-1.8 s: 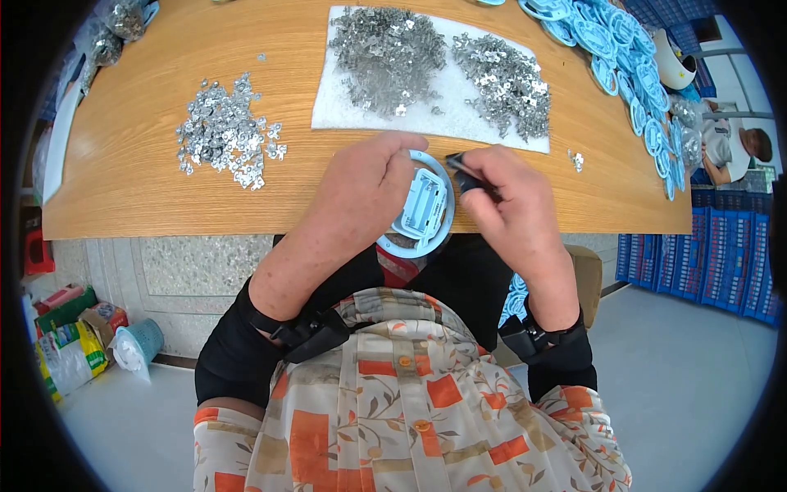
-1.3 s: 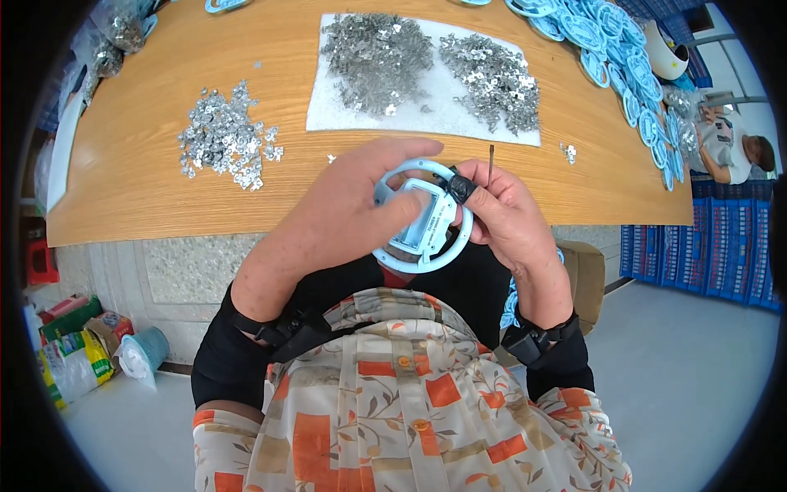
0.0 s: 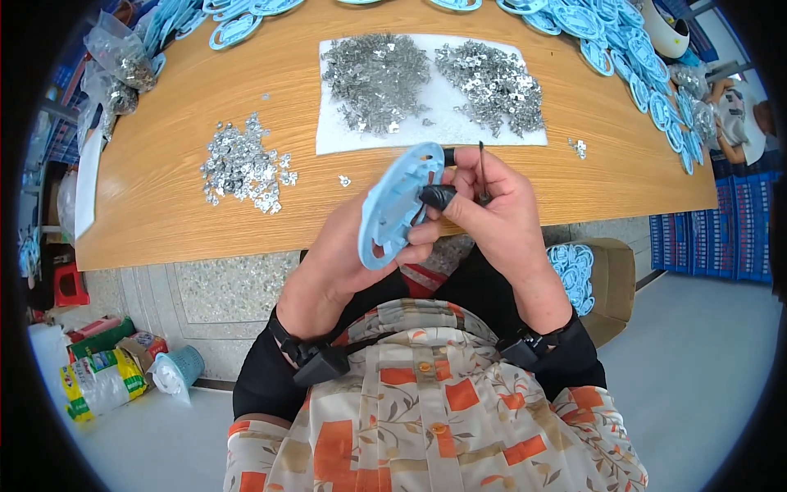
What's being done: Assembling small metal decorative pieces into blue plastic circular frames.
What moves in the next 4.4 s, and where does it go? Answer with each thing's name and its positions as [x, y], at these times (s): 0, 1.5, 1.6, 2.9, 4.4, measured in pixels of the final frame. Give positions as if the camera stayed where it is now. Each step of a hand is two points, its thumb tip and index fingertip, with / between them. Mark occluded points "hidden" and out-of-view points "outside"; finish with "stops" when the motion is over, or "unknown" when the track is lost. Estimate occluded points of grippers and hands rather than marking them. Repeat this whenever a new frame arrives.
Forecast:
light blue plastic wheel frame: [401, 205] [334, 155] [331, 156] [317, 172] [297, 174]
left hand: [392, 176]/[439, 180] [327, 136]/[377, 130] [327, 135]/[376, 130] [304, 171]/[359, 145] [285, 179]/[334, 148]
right hand: [442, 196]/[442, 160] [702, 148]/[702, 143] [714, 148]/[721, 144] [715, 150]/[723, 151] [650, 152]/[647, 149]

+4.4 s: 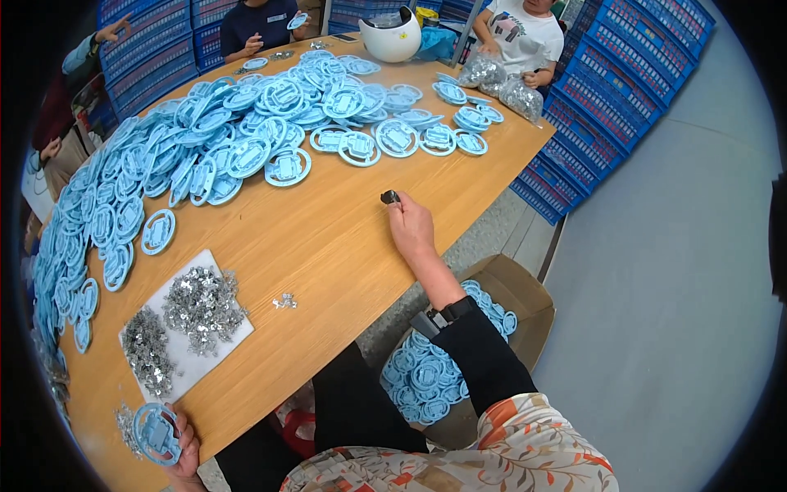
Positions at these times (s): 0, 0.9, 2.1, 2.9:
right hand: [393, 203]/[393, 201] [397, 203]/[395, 202] [475, 130]/[477, 128] unknown

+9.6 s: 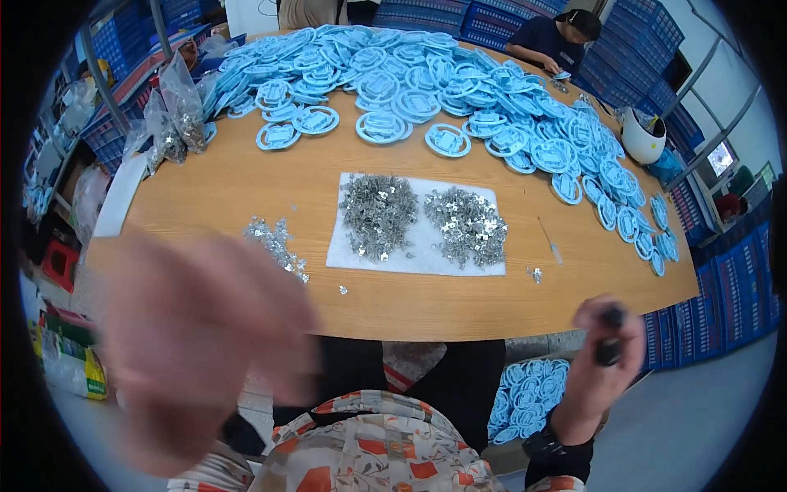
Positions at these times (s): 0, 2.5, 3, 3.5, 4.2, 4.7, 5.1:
light blue plastic wheel frame: [448, 140] [448, 140] [448, 140] [458, 138] [456, 118] [441, 232] [437, 322]
small thin screwdriver: [551, 242] [551, 242] [551, 242] [553, 246] [561, 243] [531, 274] [493, 311]

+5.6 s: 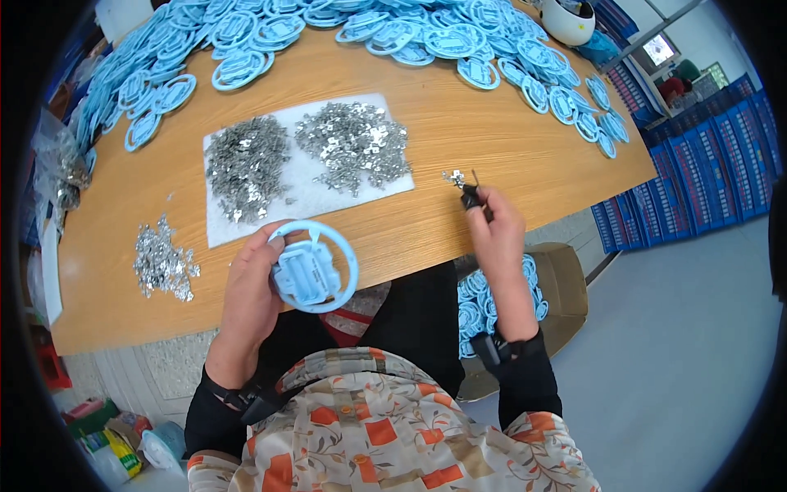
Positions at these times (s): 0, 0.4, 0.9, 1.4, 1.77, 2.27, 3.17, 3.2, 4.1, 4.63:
light blue plastic wheel frame: [312, 267] [321, 282] [373, 283] [359, 285] [341, 254] [353, 234] [343, 267] stops
small thin screwdriver: [480, 191] [441, 164] [403, 230] [398, 222] [408, 232] [404, 245] [375, 245] [375, 245] [370, 263] [366, 260]
small silver metal piece: hidden hidden [383, 228] [370, 240] [382, 248] [381, 269] hidden hidden hidden hidden
left hand: [276, 238]/[295, 222] [295, 247]/[313, 240] [377, 231]/[381, 237] [358, 242]/[361, 250] [302, 224]/[316, 213] [297, 224]/[298, 196] [332, 254]/[331, 231] stops
right hand: [470, 207]/[470, 194] [458, 183]/[459, 170] [412, 245]/[408, 221] [389, 253]/[382, 237] [399, 261]/[393, 246] [398, 281]/[386, 268] [377, 257]/[370, 235] [377, 257]/[371, 235] [388, 267]/[371, 241] [388, 264]/[368, 243]

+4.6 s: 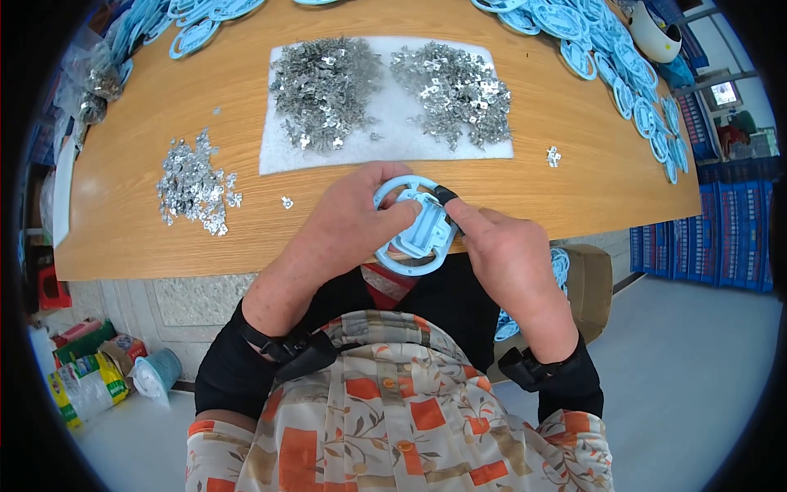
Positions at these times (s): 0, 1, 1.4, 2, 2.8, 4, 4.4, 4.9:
light blue plastic wheel frame: [416, 226] [418, 228] [418, 224] [434, 243] [395, 228] [264, 320] [346, 327] [374, 270]
small thin screwdriver: [456, 226] [461, 225] [466, 223] [482, 203] [450, 246] hidden [412, 257] [453, 179]
small silver metal piece: [287, 202] [287, 202] [287, 202] [287, 202] [287, 202] [319, 251] [369, 249] [404, 203]
left hand: [417, 207]/[407, 182] [416, 211]/[410, 186] [416, 206]/[409, 183] [430, 220]/[429, 189] [412, 210]/[437, 192] [242, 288]/[255, 274] [349, 247]/[368, 264] [369, 224]/[379, 214]
right hand: [470, 235]/[455, 206] [473, 229]/[461, 215] [482, 229]/[463, 213] [486, 227]/[476, 206] [443, 264]/[439, 230] [360, 277]/[340, 260] [404, 256]/[400, 243] [424, 212]/[418, 197]

